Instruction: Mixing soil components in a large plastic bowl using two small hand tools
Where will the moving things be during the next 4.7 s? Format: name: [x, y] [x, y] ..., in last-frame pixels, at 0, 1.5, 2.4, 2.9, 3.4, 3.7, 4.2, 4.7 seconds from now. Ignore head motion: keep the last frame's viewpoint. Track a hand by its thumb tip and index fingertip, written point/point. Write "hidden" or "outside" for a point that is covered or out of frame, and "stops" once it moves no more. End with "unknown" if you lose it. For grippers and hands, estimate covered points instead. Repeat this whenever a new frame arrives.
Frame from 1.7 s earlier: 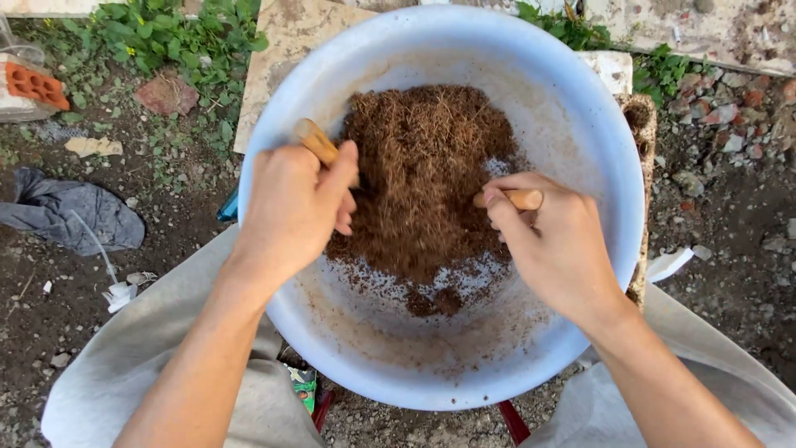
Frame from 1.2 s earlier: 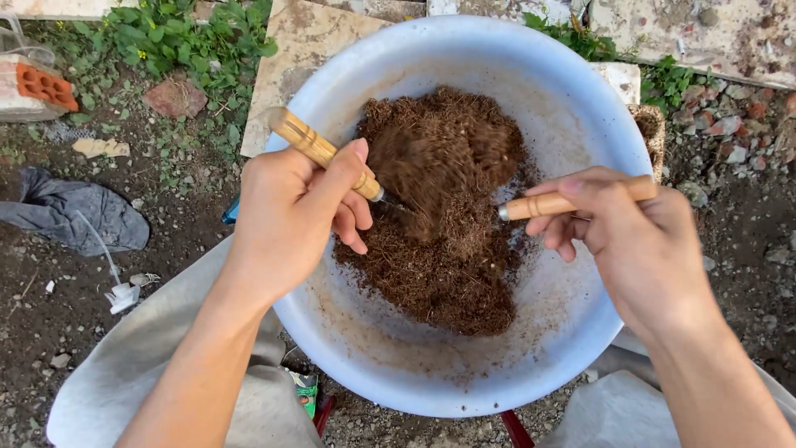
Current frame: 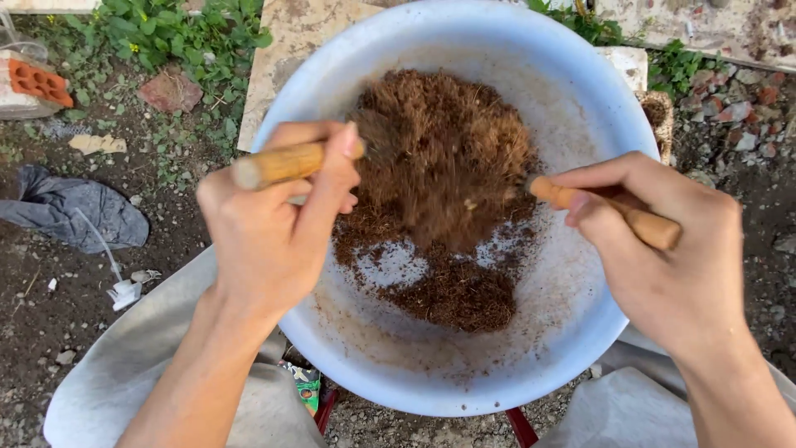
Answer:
small trowel with yellow wooden handle: [326, 154] [292, 123] [358, 156] [396, 194] [327, 168] [296, 143] [363, 180] [352, 168]
small hand rake with wooden handle: [560, 195] [595, 169] [520, 181] [518, 193] [570, 181] [546, 180] [487, 241] [528, 206]
left hand: [349, 139]/[356, 150] [267, 92]/[294, 118] [348, 131]/[366, 150] [425, 183]/[422, 187] [358, 137]/[356, 192] [318, 117]/[327, 134] [379, 197]/[373, 229] [347, 137]/[363, 178]
right hand: [579, 206]/[561, 183] [663, 157]/[613, 159] [573, 172]/[541, 194] [550, 180]/[524, 184] [581, 180]/[571, 163] [551, 196]/[542, 163] [494, 236]/[476, 242] [577, 200]/[550, 215]

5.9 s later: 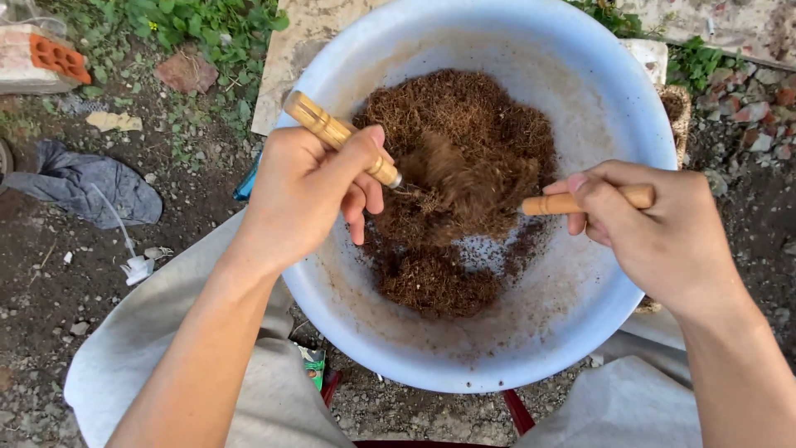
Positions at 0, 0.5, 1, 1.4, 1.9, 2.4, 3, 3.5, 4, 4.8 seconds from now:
small trowel with yellow wooden handle: [377, 167] [332, 116] [367, 141] [370, 148] [344, 139] [375, 167] [362, 153] [329, 116] [364, 135] [427, 175]
small hand rake with wooden handle: [544, 204] [566, 187] [487, 187] [526, 190] [571, 177] [493, 213] [563, 185] [562, 147] [542, 182] [539, 187]
left hand: [376, 137]/[386, 173] [318, 89]/[331, 117] [391, 144]/[391, 185] [366, 116]/[380, 154] [344, 113]/[351, 153] [395, 177]/[388, 211] [354, 112]/[372, 150] [351, 103]/[340, 152] [354, 98]/[366, 139] [430, 151]/[436, 179]
right hand: [589, 191]/[567, 212] [620, 177]/[588, 181] [500, 179]/[510, 230] [575, 162]/[540, 184] [616, 152]/[626, 235] [522, 197]/[500, 227] [627, 148]/[584, 169] [570, 138]/[562, 148] [591, 157]/[555, 177] [572, 168]/[556, 182]

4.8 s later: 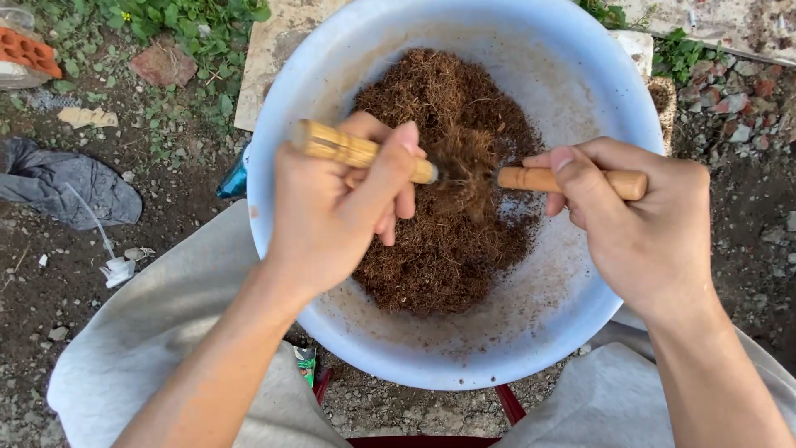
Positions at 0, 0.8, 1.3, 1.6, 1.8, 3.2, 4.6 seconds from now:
small trowel with yellow wooden handle: [410, 168] [398, 171] [378, 165] [388, 170] [383, 160] [343, 142] [322, 111]
small hand rake with wooden handle: [525, 179] [517, 191] [550, 178] [514, 201] [527, 203] [440, 135] [467, 285]
brown fibrous soil mix: [442, 184] [442, 184] [433, 181] [431, 182] [438, 183] [413, 183] [425, 191]
left hand: [413, 143]/[420, 172] [433, 158]/[425, 198] [403, 143]/[398, 185] [422, 148]/[417, 182] [413, 139]/[400, 181] [349, 145]/[339, 179] [342, 106]/[333, 160]
right hand: [558, 159]/[542, 174] [534, 171]/[554, 261] [593, 150]/[574, 184] [542, 168]/[549, 241] [561, 169]/[574, 258] [445, 168]/[431, 130] [462, 287]/[482, 305]

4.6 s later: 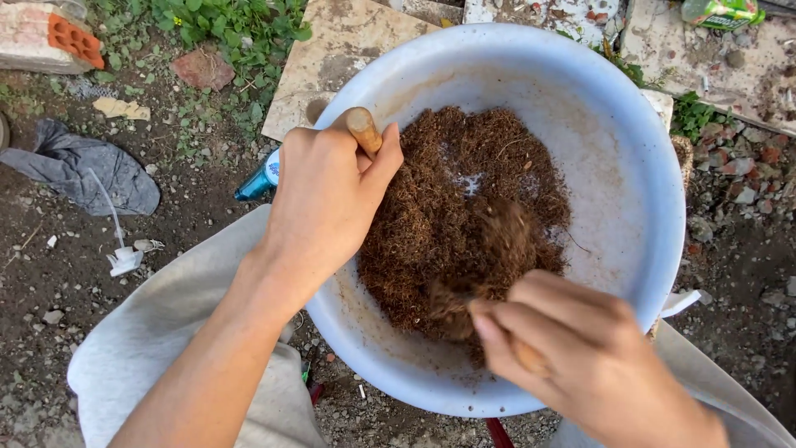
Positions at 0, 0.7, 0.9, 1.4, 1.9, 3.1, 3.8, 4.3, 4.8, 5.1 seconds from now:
small trowel with yellow wooden handle: [369, 138] [391, 190] [391, 183] [388, 181] [366, 162] [390, 170] [412, 204] [414, 183] [384, 199] [425, 230]
small hand rake with wooden handle: [491, 321] [491, 241] [520, 230] [504, 244] [629, 257] [592, 232] [533, 266] [579, 233] [585, 250] [515, 270]
brown fibrous soil mix: [458, 224] [451, 232] [457, 227] [452, 237] [463, 247] [471, 240] [466, 219] [487, 221] [466, 215] [468, 213]
left hand: [390, 136]/[373, 185] [395, 196]/[377, 216] [393, 195]/[380, 211] [396, 197]/[380, 216] [385, 159]/[364, 193] [416, 165]/[412, 206] [428, 220]/[413, 254] [413, 153]/[419, 188] [394, 217]/[380, 215] [437, 236]/[429, 286]
right hand: [486, 322]/[504, 342] [501, 229]/[501, 243] [513, 229]/[515, 217] [492, 228]/[505, 259] [664, 223]/[668, 289] [631, 204]/[615, 280] [559, 242]/[537, 262] [632, 209]/[596, 225] [594, 228]/[586, 246] [529, 243]/[510, 270]

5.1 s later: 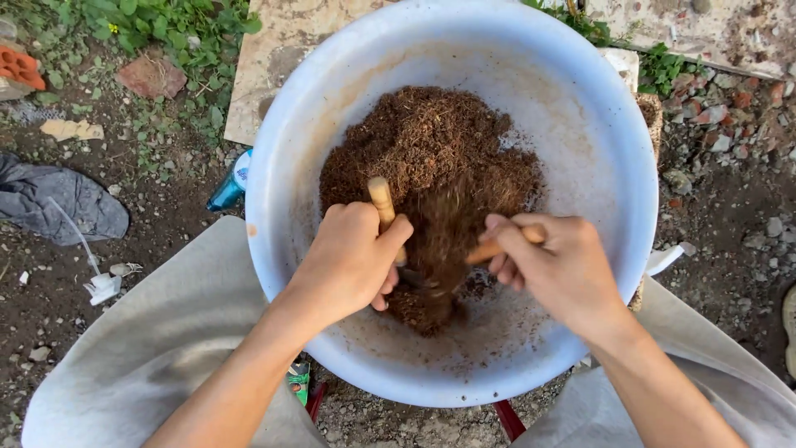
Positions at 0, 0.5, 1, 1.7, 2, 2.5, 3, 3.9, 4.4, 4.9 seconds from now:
small trowel with yellow wooden handle: [388, 221] [278, 132] [373, 177] [317, 168] [361, 192] [372, 181] [321, 141] [356, 153] [319, 127] [382, 135]
small hand rake with wooden handle: [485, 251] [563, 191] [489, 208] [553, 194] [508, 223] [550, 183] [564, 185] [506, 206] [555, 201] [499, 176]
brown fibrous soil mix: [430, 199] [433, 201] [428, 205] [436, 203] [435, 206] [444, 198] [435, 199] [429, 203] [437, 212] [440, 214]
left hand: [401, 226]/[398, 278] [303, 113]/[312, 158] [395, 181]/[392, 219] [334, 173]/[326, 194] [376, 197]/[365, 247] [376, 155]/[382, 188] [317, 121]/[330, 128] [355, 119]/[363, 162] [345, 117]/[354, 90] [393, 138]/[399, 137]
right hand: [495, 222]/[481, 251] [595, 163]/[581, 202] [504, 180]/[489, 213] [572, 165]/[580, 235] [507, 206]/[536, 271] [594, 162]/[565, 178] [588, 163]/[583, 186] [532, 174]/[552, 253] [557, 211]/[556, 187] [505, 202]/[500, 168]

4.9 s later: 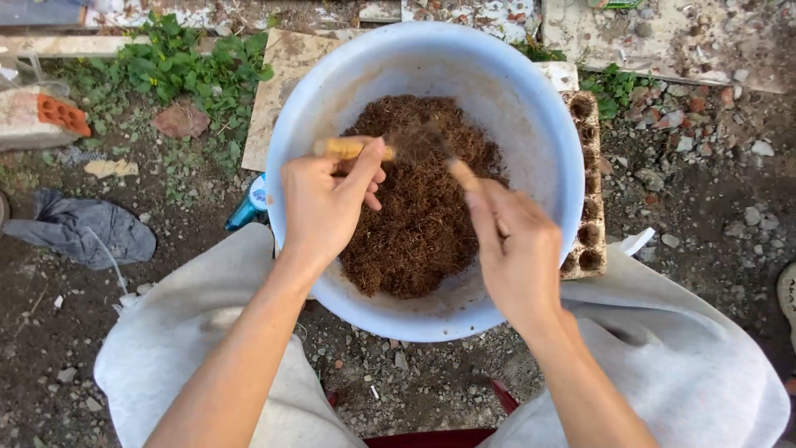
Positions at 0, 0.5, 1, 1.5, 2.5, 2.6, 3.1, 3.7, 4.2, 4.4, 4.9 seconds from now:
small trowel with yellow wooden handle: [373, 151] [364, 157] [364, 150] [463, 189] [456, 173] [455, 173] [351, 120] [360, 167] [389, 201] [416, 200] [380, 192]
small hand rake with wooden handle: [463, 174] [462, 187] [481, 175] [440, 161] [469, 210] [465, 208] [359, 144] [372, 181] [403, 209] [426, 214] [393, 212]
small shovel with stained wooden handle: hidden hidden hidden hidden [586, 152] [586, 152] hidden hidden [547, 203] [532, 218] [526, 214]
brown fibrous soil mix: [417, 199] [417, 199] [417, 199] [417, 199] [417, 199] [417, 199] [417, 199] [417, 199] [428, 193] [421, 182] [425, 195]
left hand: [381, 152]/[387, 152] [371, 148]/[380, 148] [375, 153]/[380, 135] [466, 227]/[484, 192] [485, 252]/[495, 181] [477, 249]/[491, 175] [381, 151]/[378, 144] [392, 189]/[388, 188] [423, 218]/[415, 220] [445, 225]/[428, 231] [407, 220]/[408, 211]
right hand: [470, 194]/[463, 169] [472, 211]/[469, 202] [487, 207]/[488, 186] [487, 214]/[466, 190] [461, 231]/[465, 203] [461, 223]/[462, 199] [616, 207]/[612, 212] unknown

